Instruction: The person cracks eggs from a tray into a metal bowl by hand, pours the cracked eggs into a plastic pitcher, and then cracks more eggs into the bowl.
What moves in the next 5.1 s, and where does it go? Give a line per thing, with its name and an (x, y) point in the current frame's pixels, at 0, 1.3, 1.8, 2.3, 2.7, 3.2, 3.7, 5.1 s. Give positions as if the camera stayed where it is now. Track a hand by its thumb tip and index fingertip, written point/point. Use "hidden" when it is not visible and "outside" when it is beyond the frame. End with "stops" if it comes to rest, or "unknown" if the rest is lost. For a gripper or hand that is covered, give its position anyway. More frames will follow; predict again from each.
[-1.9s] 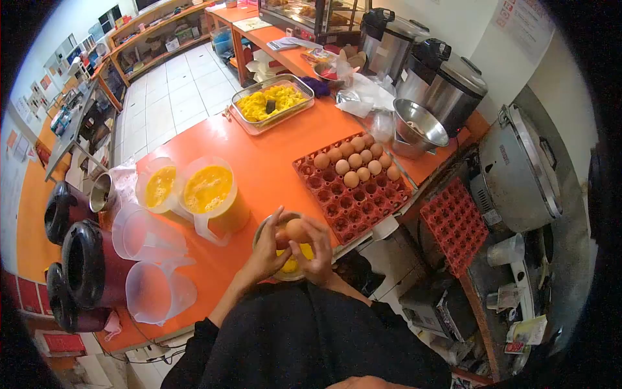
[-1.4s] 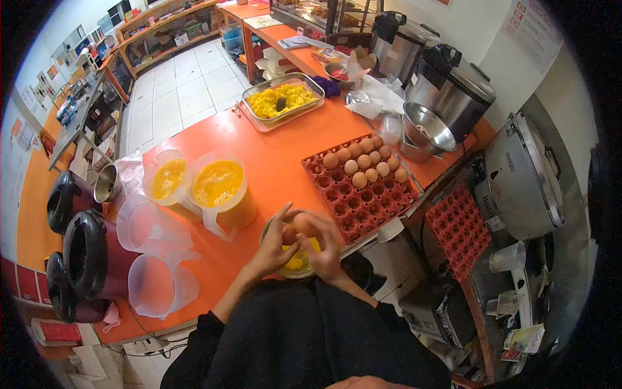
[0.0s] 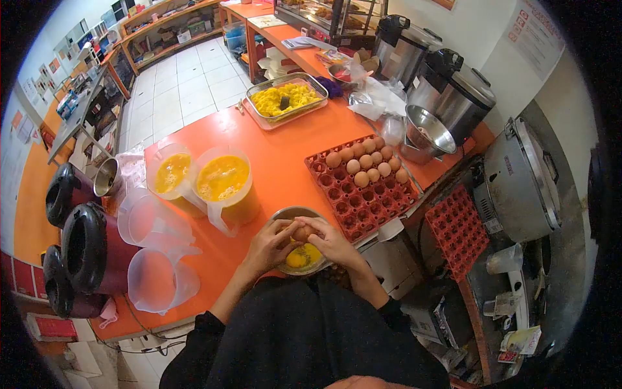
brown egg: (302, 232) (366, 242) hidden hidden hidden hidden hidden hidden
brown egg: (401, 176) (401, 176) (401, 176) (402, 174) (352, 190) (320, 215) (308, 227) (369, 243)
left hand: (299, 244)/(300, 221) (302, 243)/(297, 203) (294, 236)/(291, 199) (297, 241)/(281, 204) (298, 240)/(286, 199) (298, 240)/(288, 200) (305, 241)/(303, 214) (299, 245)/(300, 214)
right hand: (309, 238)/(298, 218) (366, 251)/(366, 235) (405, 236)/(408, 227) (395, 177)/(407, 167) (348, 199)/(361, 183) (312, 226)/(327, 206) (311, 231)/(306, 217) (364, 253)/(370, 236)

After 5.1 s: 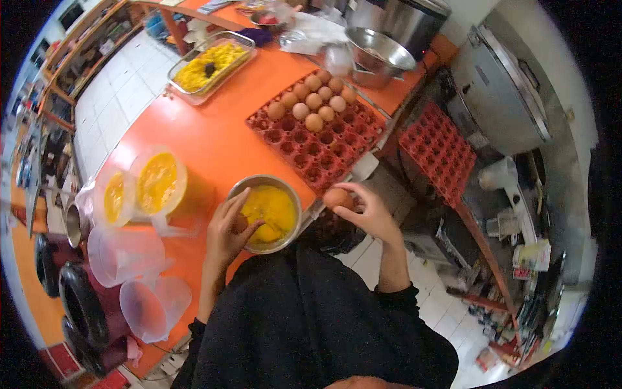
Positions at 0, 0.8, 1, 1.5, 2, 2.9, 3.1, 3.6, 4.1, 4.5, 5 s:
brown egg: (238, 223) (237, 221) (233, 221) (247, 208) (245, 211) (238, 207) (248, 207) (251, 211) stops
brown egg: (314, 123) (315, 123) (314, 122) (272, 183) (260, 191) (305, 155) (313, 147) stops
left hand: (260, 223)/(248, 190) (258, 219)/(239, 188) (253, 226)/(230, 190) (261, 215)/(239, 175) (259, 215)/(238, 178) (256, 212)/(229, 180) (261, 212)/(241, 182) (260, 223)/(256, 198) stops
right hand: (336, 210)/(339, 187) (309, 129)/(323, 110) (304, 126)/(318, 112) (265, 197)/(269, 169) (256, 203)/(256, 178) (284, 168)/(288, 142) (256, 199)/(244, 195) (258, 207)/(244, 197) (256, 207)/(243, 201) (255, 207)/(245, 206) (253, 209)/(245, 211)

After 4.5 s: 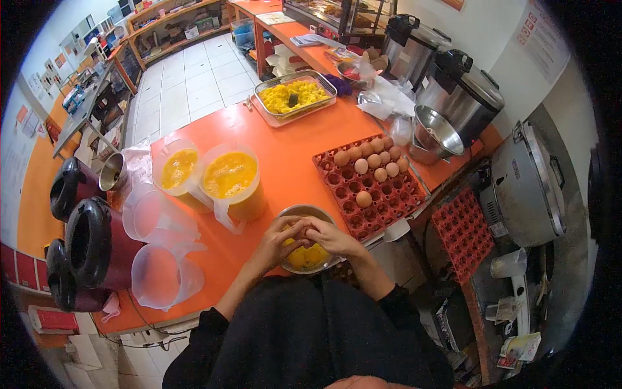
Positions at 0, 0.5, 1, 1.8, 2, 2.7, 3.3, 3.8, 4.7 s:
brown egg: (300, 232) (302, 233) (306, 231) (316, 220) (334, 223) hidden hidden hidden hidden
brown egg: (363, 198) (363, 198) (363, 198) (363, 198) (363, 198) (363, 198) (364, 199) (377, 203) (314, 221)
pale brown egg: (362, 165) (362, 165) (362, 165) (362, 165) (362, 165) (362, 165) (362, 165) (364, 160) (298, 226)
left hand: (304, 242)/(307, 222) (306, 244)/(307, 224) (304, 240)/(306, 220) (312, 241)/(324, 215) (330, 245)/(335, 203) (357, 189)/(360, 170) (359, 172)/(368, 163) (364, 174)/(366, 164) (309, 238)/(306, 213)
right hand: (304, 230)/(294, 226) (305, 229)/(295, 230) (310, 228)/(297, 220) (323, 230)/(315, 208) (343, 226)/(334, 211) (383, 277)/(383, 273) (360, 206)/(374, 189) (375, 203)/(386, 194) (310, 235)/(313, 216)

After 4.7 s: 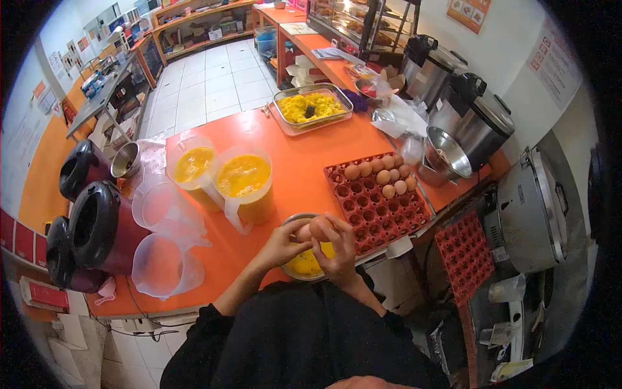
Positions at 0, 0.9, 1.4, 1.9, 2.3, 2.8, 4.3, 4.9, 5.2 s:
brown egg: (321, 229) (325, 249) (328, 246) (331, 243) (338, 243) hidden (331, 228) (325, 250) (329, 246)
pale brown egg: (304, 232) (309, 237) (309, 238) (315, 236) (323, 233) (386, 279) hidden hidden hidden
brown egg: (352, 172) (352, 172) (352, 172) (352, 172) (352, 172) (354, 170) (303, 234) stops
right hand: (315, 241)/(321, 223) (313, 237)/(310, 229) (315, 238)/(310, 230) (322, 244)/(314, 227) (322, 243)/(324, 226) (385, 282)/(393, 269) (326, 232)/(329, 218) (311, 239)/(306, 229) (317, 242)/(310, 225)

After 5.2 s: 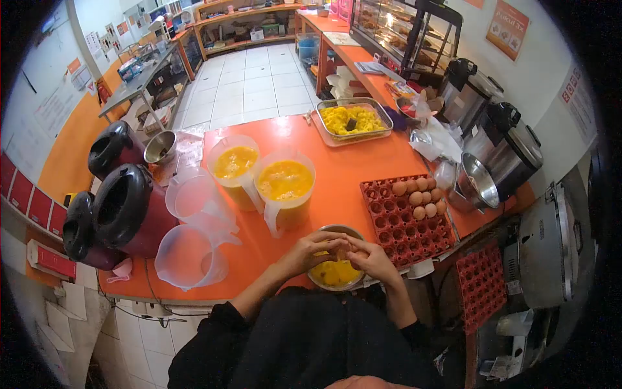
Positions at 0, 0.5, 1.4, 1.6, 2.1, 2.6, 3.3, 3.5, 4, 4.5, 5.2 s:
brown egg: (358, 260) (365, 258) (416, 288) (414, 255) (352, 239) (346, 242) (355, 265) (351, 265) (360, 260) (379, 265) (406, 261)
brown egg: (399, 188) (399, 188) (400, 186) (393, 206) (334, 241) (332, 244) (341, 250) (340, 251) (343, 250) (367, 250) hidden
left hand: (335, 255)/(345, 243) (345, 259)/(357, 240) (404, 194)/(402, 181) (399, 213)/(400, 201) (342, 254)/(343, 234) (340, 258)/(339, 236) (342, 263)/(352, 242) (340, 263)/(350, 244) (337, 262)/(349, 242) (362, 266)/(381, 238) (421, 223)/(426, 207)
right hand: (348, 254)/(344, 237) (355, 250)/(353, 232) (423, 278)/(417, 271) (414, 254)/(418, 240) (344, 248)/(349, 228) (339, 251)/(344, 232) (346, 252)/(341, 240) (345, 251)/(338, 242) (352, 255)/(344, 242) (366, 258)/(368, 242) (394, 308)/(400, 308)

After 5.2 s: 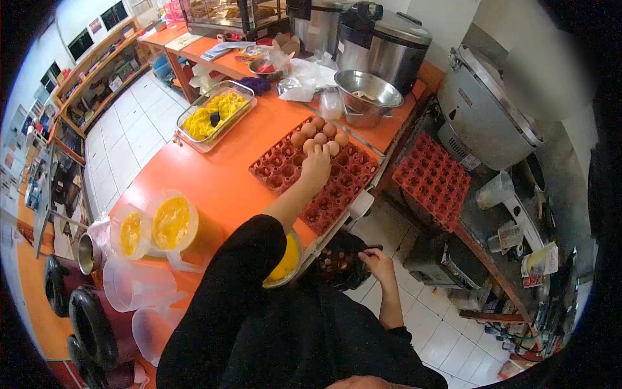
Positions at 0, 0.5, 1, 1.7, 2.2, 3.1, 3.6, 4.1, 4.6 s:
brown egg: (320, 225) (337, 210) (260, 246) (284, 255) hidden hidden hidden (366, 203) (318, 180)
brown egg: (322, 154) (295, 205) (255, 251) (261, 251) (263, 251) (270, 238) (362, 251) hidden hidden
left hand: (329, 167)/(325, 149) (303, 218)/(300, 193) (267, 257)/(256, 238) (269, 261)/(264, 240) (268, 261)/(262, 242) (268, 254)/(266, 226) (342, 260)/(356, 225) (248, 254)/(237, 237) (242, 270)/(236, 259)
right hand: (359, 256)/(366, 251) (328, 222)/(339, 195) (261, 255)/(252, 235) (268, 250)/(261, 242) (266, 250)/(261, 247) (281, 247)/(269, 232) (367, 258)/(369, 243) (361, 205)/(359, 188) (318, 185)/(315, 167)

